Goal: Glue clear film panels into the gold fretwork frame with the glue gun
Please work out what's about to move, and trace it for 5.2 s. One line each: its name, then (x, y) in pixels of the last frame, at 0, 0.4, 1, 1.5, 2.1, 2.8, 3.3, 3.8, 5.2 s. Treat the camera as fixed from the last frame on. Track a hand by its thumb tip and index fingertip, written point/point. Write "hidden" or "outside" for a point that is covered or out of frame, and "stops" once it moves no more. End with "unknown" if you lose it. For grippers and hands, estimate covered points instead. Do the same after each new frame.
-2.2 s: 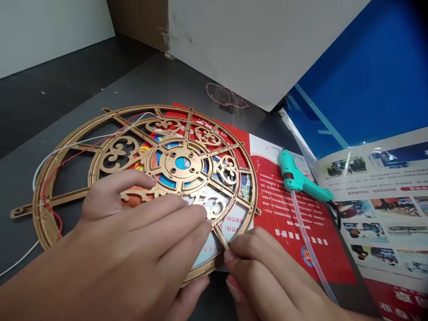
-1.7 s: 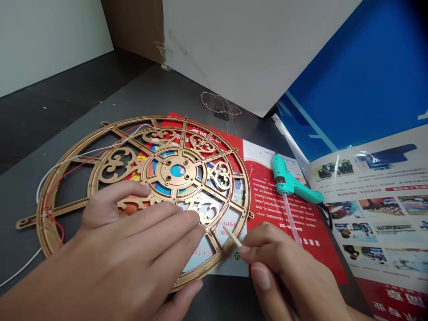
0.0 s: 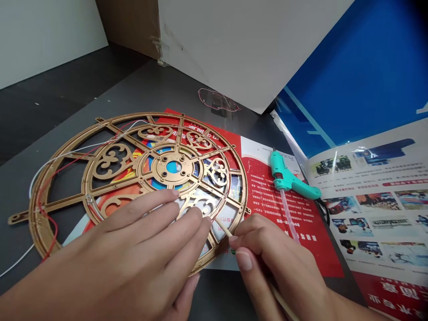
thin wooden stick: (267, 280) (278, 283) (266, 280) (266, 281) (277, 279) (274, 274) (325, 243) (264, 223) hidden
left hand: (197, 262)/(214, 239) (187, 273)/(205, 246) (189, 264)/(203, 241) (196, 271)/(209, 231) (182, 273)/(200, 240) (214, 272)/(215, 226) (181, 276)/(194, 243) unknown
right hand: (230, 249)/(226, 267) (236, 244)/(237, 264) (227, 257)/(233, 278) (226, 250)/(229, 270) (240, 246)/(235, 266) (234, 243)/(244, 271) (278, 220)/(282, 237) (280, 218)/(249, 204) (234, 219)/(213, 222)

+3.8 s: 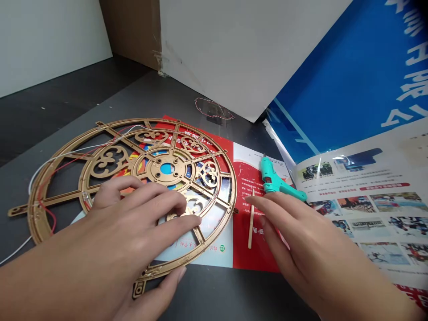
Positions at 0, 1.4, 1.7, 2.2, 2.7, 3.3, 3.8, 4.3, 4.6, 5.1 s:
right hand: (265, 218)/(238, 205) (222, 219)/(203, 222) (226, 221)/(203, 221) (220, 219)/(202, 220) (220, 222)/(203, 222) (222, 218)/(206, 217) (225, 220)/(210, 220) (220, 220)/(208, 224) (221, 221)/(204, 228) (218, 220)/(199, 223)

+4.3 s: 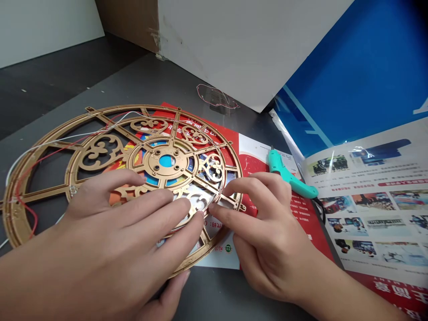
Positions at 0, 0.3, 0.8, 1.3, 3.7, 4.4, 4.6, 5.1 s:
left hand: (182, 256)/(201, 233) (184, 254)/(200, 237) (177, 258)/(198, 227) (171, 273)/(190, 246) (169, 259)/(186, 241) (185, 267)/(193, 251) (177, 276)/(188, 254) (175, 261)/(190, 236)
right hand: (226, 217)/(212, 221) (226, 218)/(208, 225) (223, 218)/(202, 220) (221, 224)/(198, 225) (217, 214)/(201, 222) stops

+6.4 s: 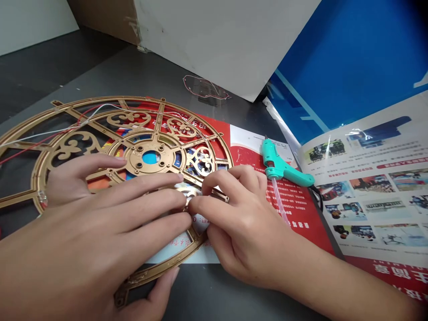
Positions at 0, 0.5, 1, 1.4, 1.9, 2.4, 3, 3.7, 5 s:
left hand: (183, 262)/(199, 242) (161, 272)/(181, 223) (134, 228)/(175, 209) (157, 275)/(179, 242) (169, 259)/(196, 210) (145, 286)/(169, 251) (157, 254)/(181, 218) (156, 252)/(183, 227) (168, 260)/(193, 220)
right hand: (205, 207)/(189, 217) (206, 205)/(190, 220) (206, 204)/(194, 223) (208, 202)/(203, 217) (204, 202)/(199, 222) (204, 203)/(196, 219) (203, 209)/(189, 220) (214, 198)/(202, 207) (223, 191)/(203, 203)

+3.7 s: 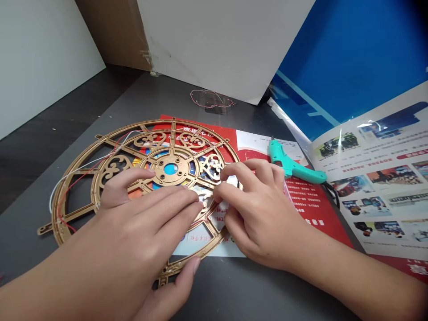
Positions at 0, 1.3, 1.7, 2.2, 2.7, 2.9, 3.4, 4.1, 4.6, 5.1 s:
left hand: (181, 246)/(202, 225) (191, 254)/(210, 219) (190, 274)/(209, 238) (191, 253)/(211, 219) (193, 265)/(213, 228) (205, 255)/(216, 217) (191, 269)/(211, 234) (189, 270)/(211, 233) (192, 250)/(209, 219) (189, 277)/(206, 238)
right hand: (227, 199)/(216, 208) (234, 192)/(217, 204) (236, 188)/(220, 203) (240, 183)/(224, 195) (237, 186)/(223, 196) (237, 187)/(222, 200) (232, 193)/(219, 212) (231, 195)/(219, 213) (228, 200)/(215, 214) (224, 214)/(211, 225)

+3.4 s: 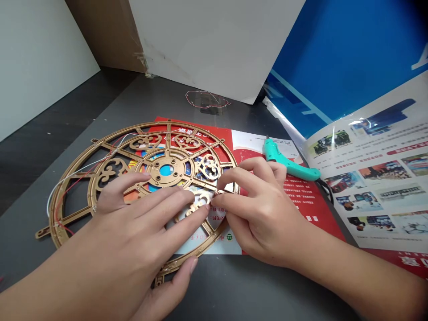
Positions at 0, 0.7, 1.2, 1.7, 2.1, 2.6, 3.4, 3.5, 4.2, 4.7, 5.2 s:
left hand: (189, 268)/(208, 233) (187, 269)/(207, 233) (188, 249)/(205, 219) (187, 275)/(203, 237) (188, 240)/(202, 219) (194, 246)/(203, 214) (189, 242)/(203, 215) (192, 246)/(203, 215) (187, 245)/(202, 214) (190, 246)/(203, 211) (188, 247)/(202, 214)
right hand: (227, 193)/(215, 212) (226, 194)/(215, 213) (223, 200)/(211, 213) (220, 213)/(207, 224) (216, 217)/(203, 222) (215, 215)/(207, 219) (212, 212)/(205, 219) (213, 211)/(205, 219) (218, 210)/(207, 216) (214, 210)/(204, 214) (214, 209)/(207, 215)

